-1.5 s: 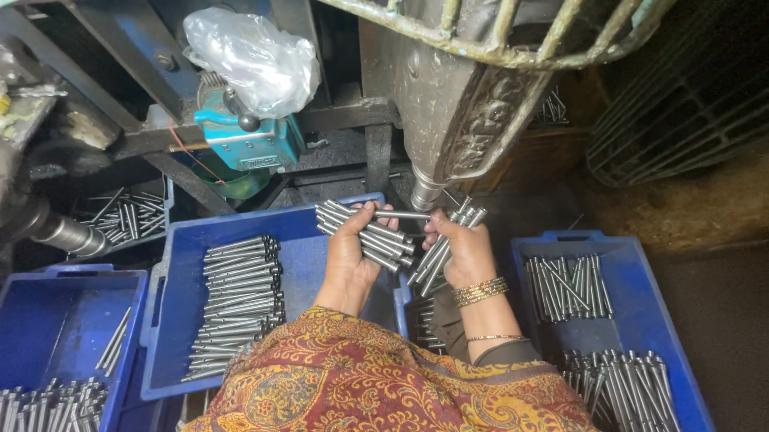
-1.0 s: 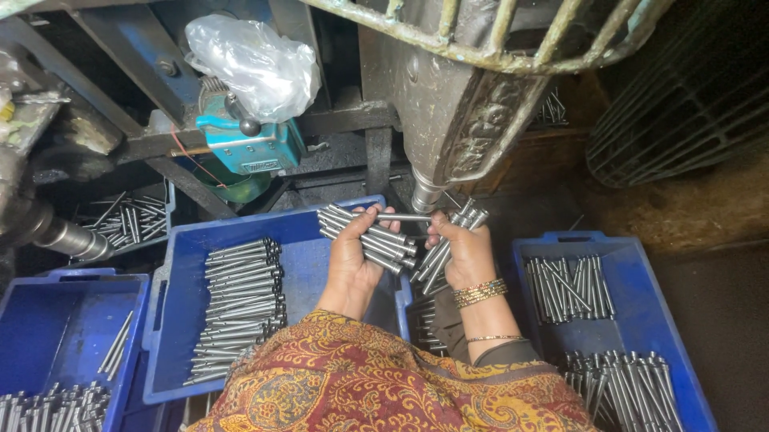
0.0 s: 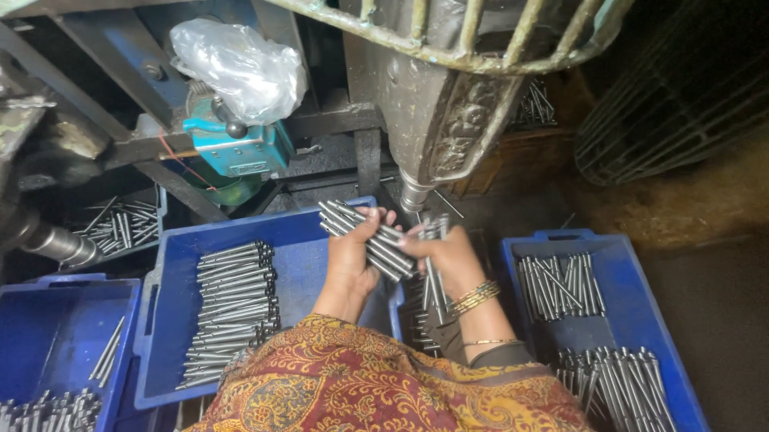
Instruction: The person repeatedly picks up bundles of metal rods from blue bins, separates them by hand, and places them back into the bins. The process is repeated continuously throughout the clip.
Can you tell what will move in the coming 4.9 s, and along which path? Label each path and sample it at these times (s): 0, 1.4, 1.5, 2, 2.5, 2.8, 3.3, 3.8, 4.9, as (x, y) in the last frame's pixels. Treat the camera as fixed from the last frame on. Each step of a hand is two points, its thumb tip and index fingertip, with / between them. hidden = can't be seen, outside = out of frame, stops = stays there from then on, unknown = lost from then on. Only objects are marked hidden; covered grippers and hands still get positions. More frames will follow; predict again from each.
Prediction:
bundle of steel rods: (368, 240) (358, 236) (358, 238) (359, 237) (358, 236) (357, 236) (355, 236) (355, 234) (345, 234)
bundle of steel rods: (434, 264) (436, 246) (434, 248) (477, 227) (436, 248) (434, 244) (433, 242) (444, 252) (432, 245)
left hand: (379, 214)/(371, 211) (367, 209)/(356, 204) (369, 209)/(358, 205) (365, 217)/(356, 211) (368, 211)/(363, 205) (366, 214)/(357, 209) (366, 210)/(355, 207) (371, 221)/(359, 206) (359, 212)/(346, 206)
right hand: (399, 241)/(407, 237) (415, 219)/(425, 220) (419, 220)/(427, 223) (473, 195)/(484, 197) (417, 231)/(426, 224) (419, 221)/(429, 222) (419, 218)/(428, 220) (422, 232)/(426, 228) (424, 222)/(433, 224)

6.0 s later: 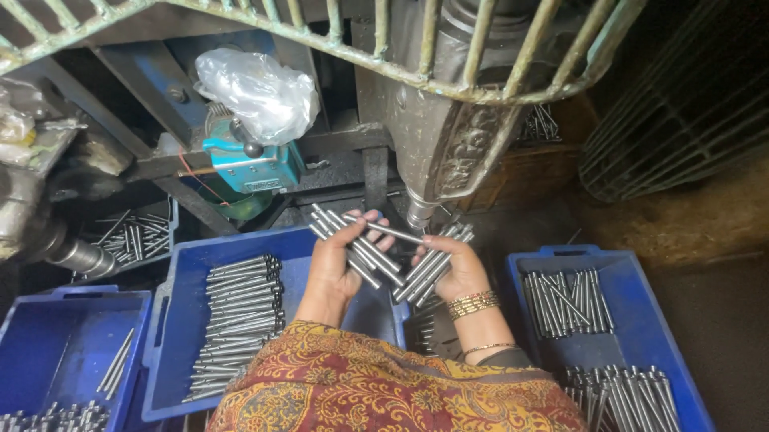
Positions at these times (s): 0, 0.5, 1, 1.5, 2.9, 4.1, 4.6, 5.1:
bundle of steel rods: (433, 264) (441, 257) (441, 254) stops

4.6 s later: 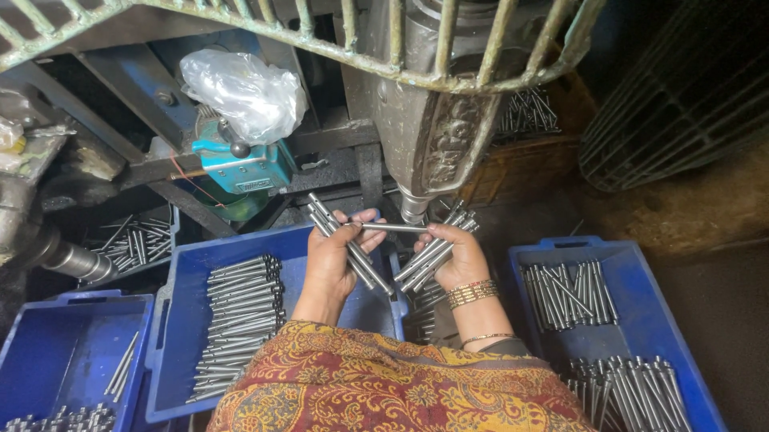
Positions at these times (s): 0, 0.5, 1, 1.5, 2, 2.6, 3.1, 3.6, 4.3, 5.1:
bundle of steel rods: (350, 245) (350, 246) (352, 246) (352, 245) (363, 253) (344, 242) (343, 240) (367, 247) (354, 249) (355, 252)
left hand: (360, 226)/(345, 216) (364, 229)/(351, 215) (365, 230)/(352, 215) (366, 226)/(355, 210) (373, 239)/(378, 219) (366, 225)/(355, 215) (367, 223)/(353, 210) (374, 224)/(381, 209) (370, 216)/(367, 218) (367, 218)/(366, 220)

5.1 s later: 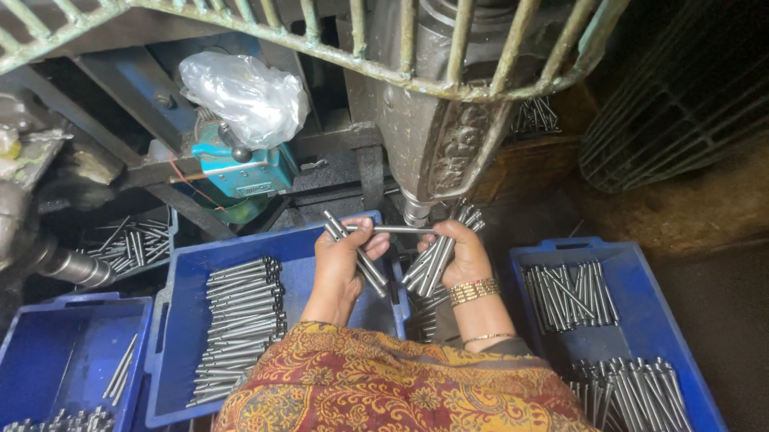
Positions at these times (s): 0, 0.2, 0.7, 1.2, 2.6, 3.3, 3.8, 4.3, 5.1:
bundle of steel rods: (356, 253) (375, 252) (364, 250) (362, 246) hidden hidden hidden hidden hidden
bundle of steel rods: (441, 251) (432, 253) (425, 257) (430, 251) (416, 259) (433, 254) (432, 251) (435, 251) (476, 411)
left hand: (367, 219)/(366, 221) (408, 250)/(403, 245) (382, 224)/(372, 221) (389, 228)/(376, 217) (371, 225)/(363, 210) (395, 223)/(387, 221) (393, 222)/(387, 221) (395, 220)/(389, 218) (455, 358)/(452, 356)
right hand: (434, 228)/(442, 224) (424, 230)/(429, 227) (414, 237)/(416, 234) (417, 235)/(424, 225) (415, 238)/(408, 237) (428, 227)/(430, 224) (427, 223)/(427, 225) (429, 221)/(432, 225) (582, 363)/(457, 330)

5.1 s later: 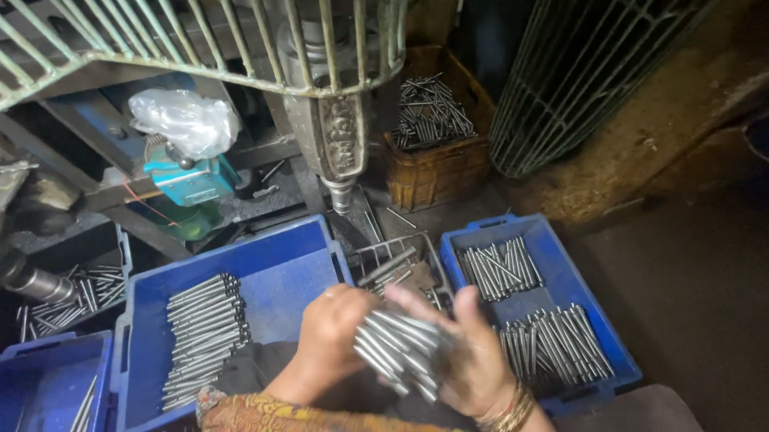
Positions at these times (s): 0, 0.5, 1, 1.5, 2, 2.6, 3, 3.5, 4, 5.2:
bundle of steel rods: (402, 348) (523, 306) hidden hidden hidden hidden hidden hidden hidden hidden
bundle of steel rods: hidden hidden hidden hidden (211, 351) (211, 351) (215, 353) (214, 352) (198, 343) (304, 256)
left hand: (382, 310)/(380, 309) (405, 300)/(430, 250) (388, 343)/(380, 297) (133, 369)/(96, 367) (147, 378)/(124, 389) (168, 385)/(126, 388) (171, 388)/(126, 389) (172, 388)/(127, 389) (156, 384)/(107, 387) (310, 236)/(299, 235)
right hand: (470, 290)/(386, 292) (513, 305)/(496, 273) (478, 249)/(487, 258) (310, 304)/(307, 257) (198, 410)/(207, 349) (222, 385)/(214, 354) (225, 375)/(209, 351) (225, 368)/(219, 352) (220, 361)/(216, 342) (342, 248)/(346, 245)

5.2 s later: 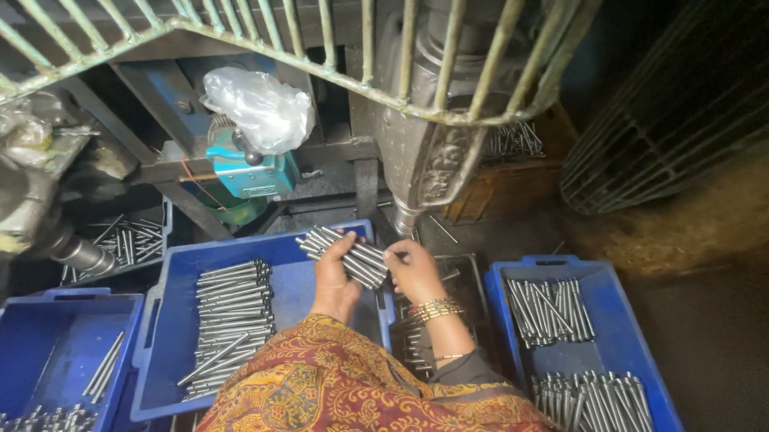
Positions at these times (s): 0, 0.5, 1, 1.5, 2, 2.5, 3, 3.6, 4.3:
single steel rod: hidden (383, 238) (384, 237) (387, 237) (435, 262) stops
right hand: (386, 254)/(390, 251) (421, 238)/(416, 235) (419, 238)/(416, 232) (422, 238)/(418, 233) (427, 234)/(425, 238) stops

